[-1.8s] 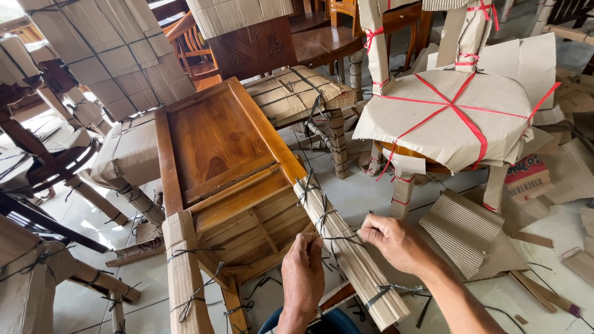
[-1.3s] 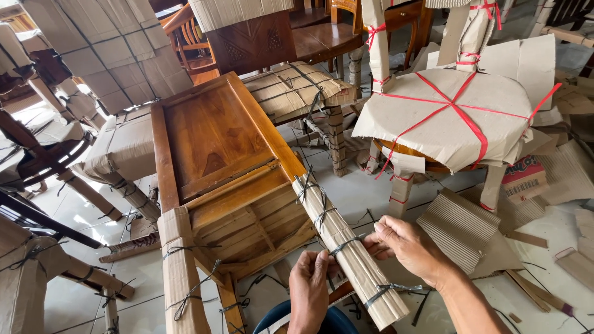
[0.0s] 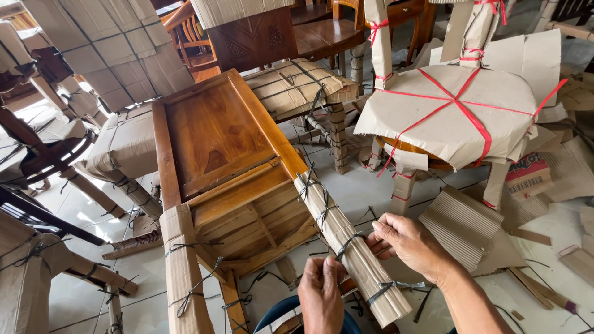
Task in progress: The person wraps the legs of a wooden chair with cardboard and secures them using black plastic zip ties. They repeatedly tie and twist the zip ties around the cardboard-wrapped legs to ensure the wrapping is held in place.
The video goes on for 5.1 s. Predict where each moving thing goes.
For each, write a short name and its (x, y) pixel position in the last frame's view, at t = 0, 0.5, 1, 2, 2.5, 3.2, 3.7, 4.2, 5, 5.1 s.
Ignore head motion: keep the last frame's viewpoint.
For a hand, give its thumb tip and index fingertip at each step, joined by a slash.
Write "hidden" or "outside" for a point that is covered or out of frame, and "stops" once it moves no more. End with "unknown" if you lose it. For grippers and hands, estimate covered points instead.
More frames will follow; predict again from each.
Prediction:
left hand: (330, 256)/(336, 271) (333, 257)/(338, 260) (307, 239)/(323, 245) (317, 255)/(321, 270) (332, 249)/(330, 261) (338, 255)/(335, 271) (339, 268)/(334, 284) (351, 263)/(355, 274) (355, 273)/(358, 282) (354, 273)/(353, 285)
right hand: (373, 224)/(371, 241) (370, 227)/(380, 243) (371, 218)/(370, 224) (318, 252)/(318, 262) (373, 206)/(378, 215) (377, 208)/(380, 222) (375, 213)/(381, 230) (365, 257)/(355, 258) (369, 324)/(361, 321) (363, 322)/(356, 319)

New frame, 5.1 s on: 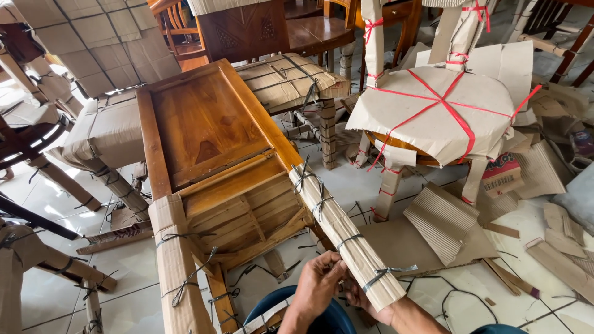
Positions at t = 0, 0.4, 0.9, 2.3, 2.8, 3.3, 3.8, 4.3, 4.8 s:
black plastic tie: (348, 240) (348, 241) (348, 241) (336, 247) (346, 244) (348, 247) (350, 244) stops
left hand: (349, 260)/(349, 271) (340, 261)/(340, 269) (334, 252)/(332, 263) (335, 251)/(334, 261) (325, 254)/(313, 238) (329, 230)/(318, 223) (345, 226)/(338, 216) (340, 223)/(337, 217) (347, 236)/(351, 232)
right hand: (351, 310)/(344, 307) (325, 263)/(327, 265) (314, 262)/(318, 256) (345, 253)/(335, 246) (359, 227)/(357, 227) (357, 231)/(362, 239) (352, 233)/(344, 230) (347, 231)/(345, 235) (357, 234)/(358, 232)

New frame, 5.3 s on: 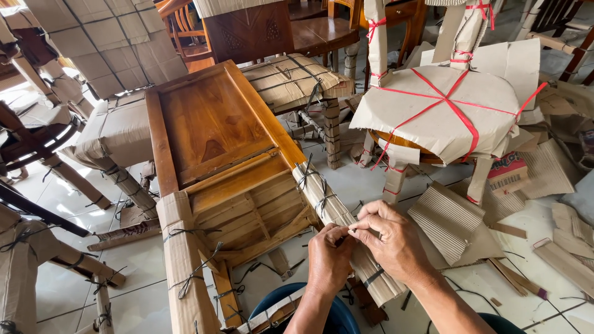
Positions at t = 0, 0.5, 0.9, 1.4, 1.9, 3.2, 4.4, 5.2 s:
left hand: (355, 234)/(360, 234) (357, 229)/(364, 237) (353, 227)/(350, 245) (353, 234)/(349, 226) (355, 247)/(355, 233) (342, 236)/(340, 248) (354, 195)/(346, 188) (369, 228)/(359, 239)
right hand: (354, 230)/(353, 228) (359, 231)/(352, 226) (366, 233)/(357, 224) (370, 230)/(355, 225) (357, 228)/(356, 238) (362, 225)/(373, 238) (364, 227)/(378, 242) (368, 232)/(373, 245)

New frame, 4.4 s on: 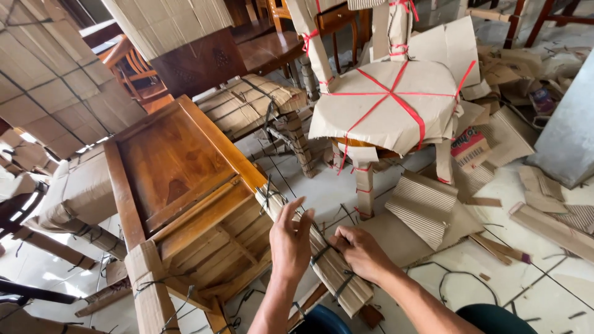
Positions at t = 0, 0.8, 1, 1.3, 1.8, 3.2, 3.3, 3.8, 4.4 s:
black plastic tie: (321, 252) (327, 244) (327, 241) (332, 238) (335, 235) (342, 234) (340, 236) (333, 238) (331, 242)
left hand: (307, 210)/(301, 204) (330, 239)/(322, 251) (326, 237)/(329, 233) (328, 236)/(332, 236) (327, 234)/(330, 228) (332, 234)/(331, 246) (331, 234)/(330, 243) (324, 237)/(327, 244) (325, 237)/(329, 247)
right hand: (330, 236)/(345, 249) (336, 240)/(342, 251) (332, 236)/(339, 251) (334, 239)/(334, 246) (337, 236)/(337, 245) (343, 242)/(338, 230) (338, 245)/(331, 232) (341, 242)/(337, 242) (334, 245)/(331, 245)

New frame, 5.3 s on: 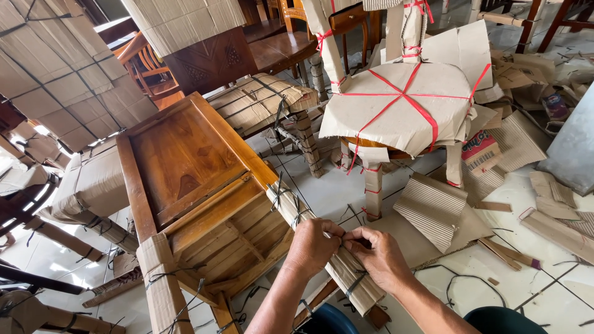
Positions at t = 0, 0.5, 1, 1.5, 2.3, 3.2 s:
black plastic tie: (342, 240) (341, 238) (340, 236) (340, 243) (331, 251) (331, 251)
left hand: (333, 240)/(345, 236) (332, 243)/(332, 222) (334, 240)/(331, 222) (328, 246)/(327, 229) (254, 308)/(231, 286) outside/(157, 327)
right hand: (346, 245)/(341, 244) (347, 245)/(342, 244) (341, 232)/(341, 236) (345, 233)/(347, 243) (327, 249)/(328, 210) (328, 270)/(318, 222)

